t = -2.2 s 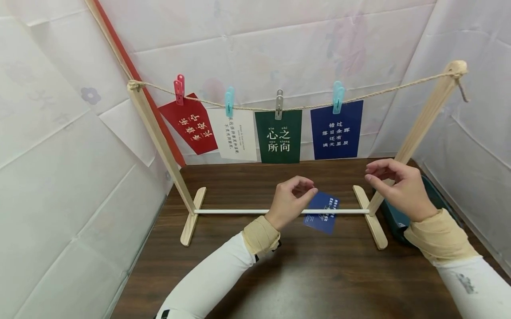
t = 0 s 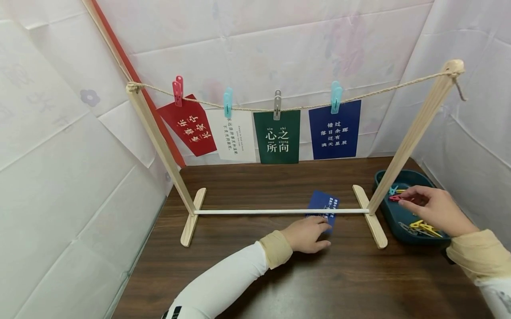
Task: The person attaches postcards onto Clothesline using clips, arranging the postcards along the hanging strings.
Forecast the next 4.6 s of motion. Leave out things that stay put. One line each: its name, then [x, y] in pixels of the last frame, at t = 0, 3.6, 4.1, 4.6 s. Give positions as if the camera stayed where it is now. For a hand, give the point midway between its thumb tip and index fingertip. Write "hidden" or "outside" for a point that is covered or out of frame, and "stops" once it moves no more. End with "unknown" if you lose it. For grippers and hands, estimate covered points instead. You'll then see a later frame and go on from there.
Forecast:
blue postcard with white text and script lettering: [322, 212] [318, 241] stops
left hand: [325, 236] [303, 246] [302, 242] [307, 234]

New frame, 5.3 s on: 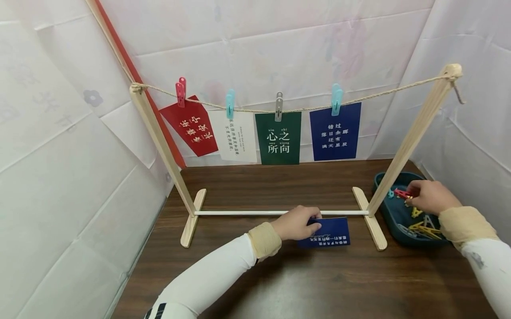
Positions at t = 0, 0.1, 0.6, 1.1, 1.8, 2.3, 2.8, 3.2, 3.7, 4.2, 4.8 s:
blue postcard with white text and script lettering: [324, 232] [326, 230] [330, 224] [336, 217] [343, 205] [348, 196] [353, 189] [357, 184] [363, 172] [367, 163] [379, 152]
red plastic clip: [403, 194] [404, 193] [405, 194] [405, 194] [413, 189] [413, 184] [408, 181] [412, 172] [417, 160] [428, 144] [439, 120]
left hand: [314, 227] [315, 224] [317, 219] [321, 214] [325, 204] [328, 197] [332, 191] [334, 186] [339, 176] [343, 168] [354, 158]
right hand: [404, 200] [405, 199] [404, 194] [404, 195] [404, 191] [405, 187] [403, 181] [409, 173] [418, 160] [427, 140] [440, 111]

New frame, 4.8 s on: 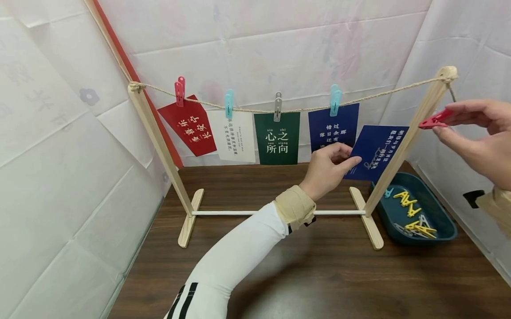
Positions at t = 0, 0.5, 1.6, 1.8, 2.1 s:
blue postcard with white text and script lettering: [376, 152] [383, 145] [388, 132] [388, 132] hidden
red plastic clip: [435, 121] [437, 103] [421, 82] [418, 83] hidden
left hand: [351, 158] [357, 151] [364, 140] [364, 139] unknown
right hand: [436, 112] [437, 93] [428, 72] [425, 70] unknown

